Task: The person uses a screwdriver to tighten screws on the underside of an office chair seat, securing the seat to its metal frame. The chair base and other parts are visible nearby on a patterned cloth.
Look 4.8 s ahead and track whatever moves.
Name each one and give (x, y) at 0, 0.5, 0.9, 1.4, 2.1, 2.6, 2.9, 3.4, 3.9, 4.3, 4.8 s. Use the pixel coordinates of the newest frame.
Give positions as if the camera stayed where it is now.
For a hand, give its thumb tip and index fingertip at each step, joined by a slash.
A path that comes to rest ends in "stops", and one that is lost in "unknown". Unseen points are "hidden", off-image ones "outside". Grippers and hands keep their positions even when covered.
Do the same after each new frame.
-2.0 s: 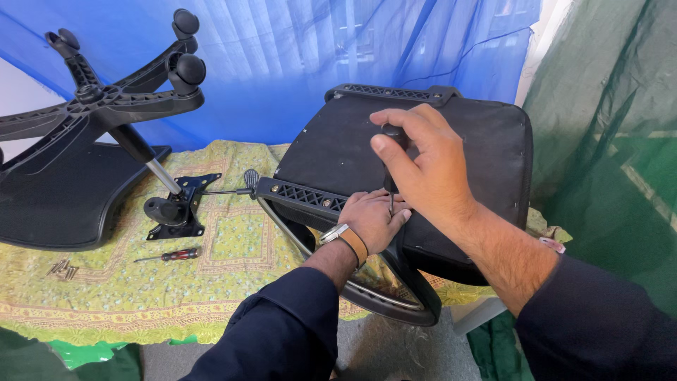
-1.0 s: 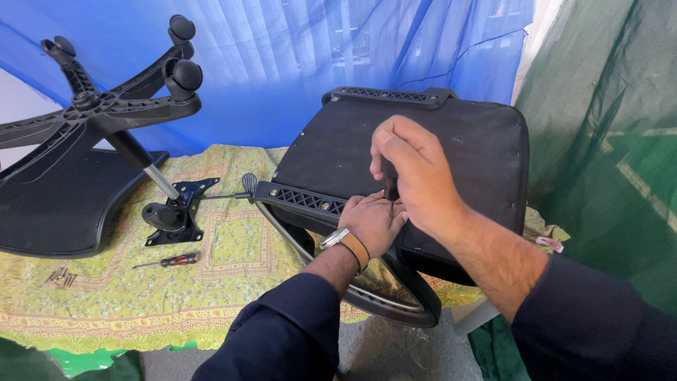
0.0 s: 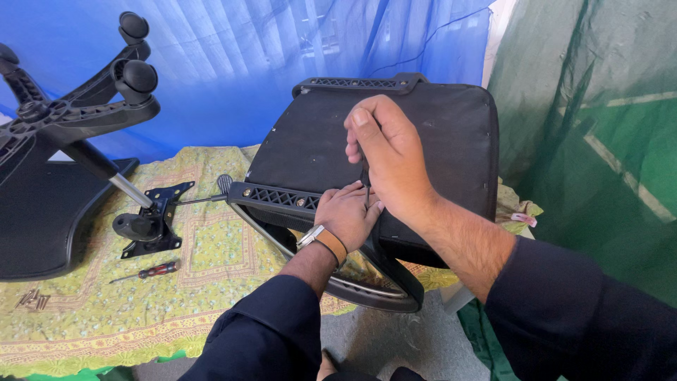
black-handled screwdriver: (366, 173) (364, 169) (360, 153) (364, 174) (355, 157) (349, 145) (351, 143) (351, 152) (353, 151) (360, 150) (360, 152)
left hand: (381, 206)/(382, 196) (381, 205)/(375, 195) (379, 207)/(371, 210) (379, 206)/(382, 199) (375, 211)/(375, 206) (375, 207)/(369, 208) (375, 206)/(372, 203) (374, 209)/(372, 205) (373, 206)/(371, 204) (378, 209)/(373, 206) (377, 209)/(376, 200)
right hand: (357, 113)/(350, 126) (366, 116)/(354, 120) (336, 137)/(335, 142) (349, 118)/(352, 137) (351, 121)/(348, 153) (327, 151)/(342, 127) (338, 141)/(330, 114) (333, 152)/(330, 129) (327, 157)/(331, 120) (342, 147)/(341, 111) (333, 160)/(353, 118)

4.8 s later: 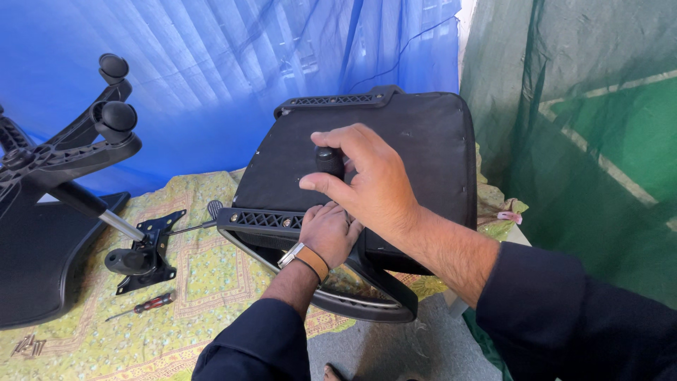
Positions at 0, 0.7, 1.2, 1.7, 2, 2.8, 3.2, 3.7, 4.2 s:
black-handled screwdriver: (332, 171) (331, 170) (330, 180) (330, 182) (319, 177) (323, 172) stops
right hand: (307, 182)/(321, 140) (312, 170)/(313, 140) (312, 169)/(306, 147) (314, 171)/(300, 141) (310, 169)/(293, 141) (313, 176)/(299, 136) (314, 166)/(302, 134) (318, 167)/(308, 136) (318, 164)/(297, 139)

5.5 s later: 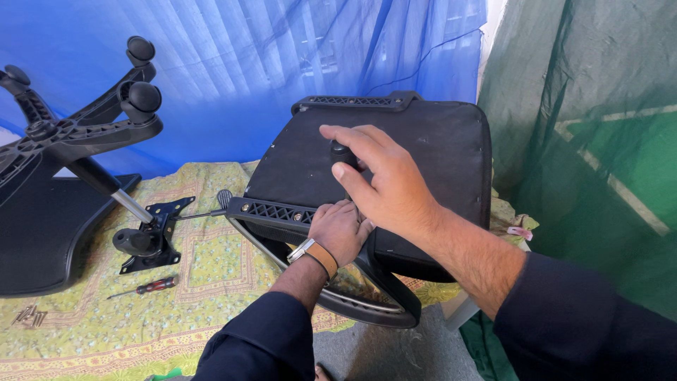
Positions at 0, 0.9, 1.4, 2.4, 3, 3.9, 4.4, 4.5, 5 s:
black-handled screwdriver: (346, 167) (346, 165) (348, 171) (356, 180) (356, 181) (357, 177) (359, 178) (357, 177) (350, 178)
right hand: (340, 170)/(325, 127) (335, 166)/(325, 133) (336, 160)/(329, 131) (339, 169)/(340, 136) (344, 170)/(341, 133) (339, 168)/(342, 134) (342, 163)/(342, 131) stops

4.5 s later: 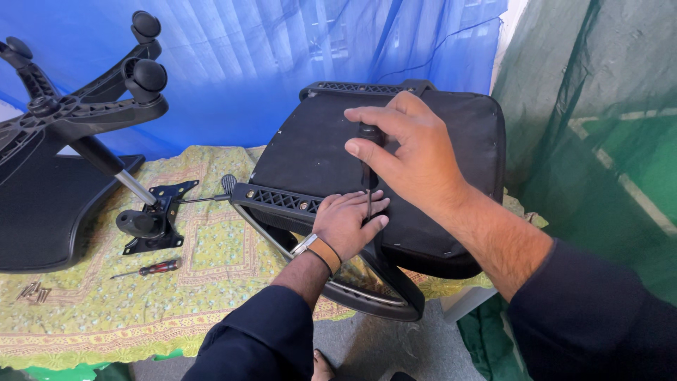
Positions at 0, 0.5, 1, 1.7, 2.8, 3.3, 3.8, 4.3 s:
black-handled screwdriver: (370, 166) (363, 167) (377, 160) (373, 162) (360, 157) (363, 162) (360, 164) (370, 161)
right hand: (352, 148)/(352, 114) (346, 152)/(353, 116) (352, 162)/(362, 124) (353, 149)/(355, 114) (346, 159)/(344, 96) (353, 152)/(349, 96) (342, 156)/(347, 131) (347, 137)/(357, 117)

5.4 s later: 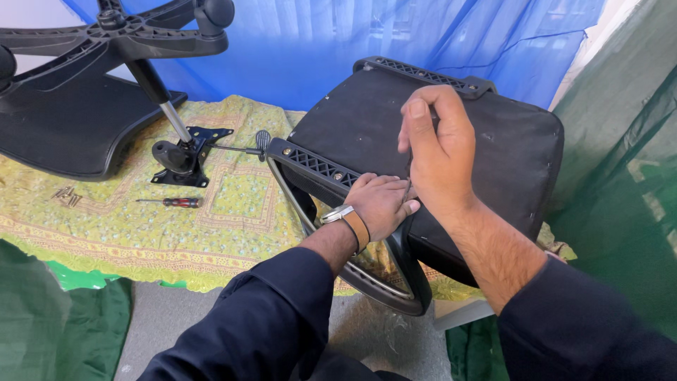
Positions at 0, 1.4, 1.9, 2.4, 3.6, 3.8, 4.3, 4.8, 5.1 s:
black-handled screwdriver: (409, 164) (416, 152) (417, 152) (433, 147) (405, 145) (404, 144) (406, 155) (418, 152) (413, 148)
right hand: (415, 100)/(407, 110) (425, 118)/(414, 89) (422, 125)/(411, 90) (435, 119)/(437, 82) (402, 108)/(404, 79) (390, 110)/(402, 80) (412, 114)/(408, 88) (429, 116)/(425, 90) (403, 127)/(409, 88)

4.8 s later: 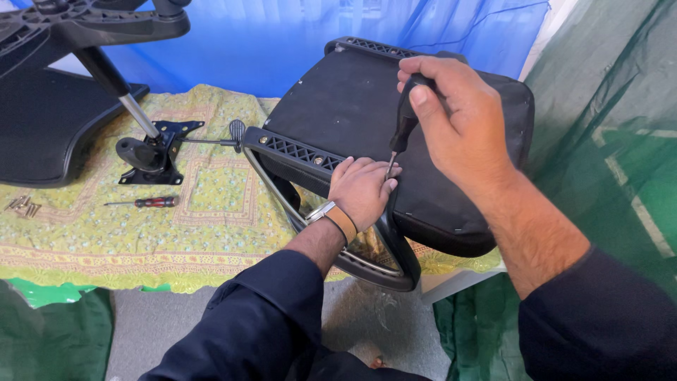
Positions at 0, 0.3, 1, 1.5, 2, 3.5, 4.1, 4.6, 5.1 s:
left hand: (391, 181)/(397, 172) (394, 182)/(400, 169) (396, 194)/(401, 170) (395, 194)/(398, 179) (393, 193)/(398, 179) (380, 191)/(400, 170) (381, 189)/(388, 180) stops
right hand: (412, 91)/(407, 63) (385, 104)/(390, 62) (401, 102)/(388, 60) (400, 103)/(402, 68) (396, 106)/(387, 80) (416, 87)/(405, 62) (395, 107)/(409, 71) (391, 99)/(401, 65) (396, 95)/(411, 72)

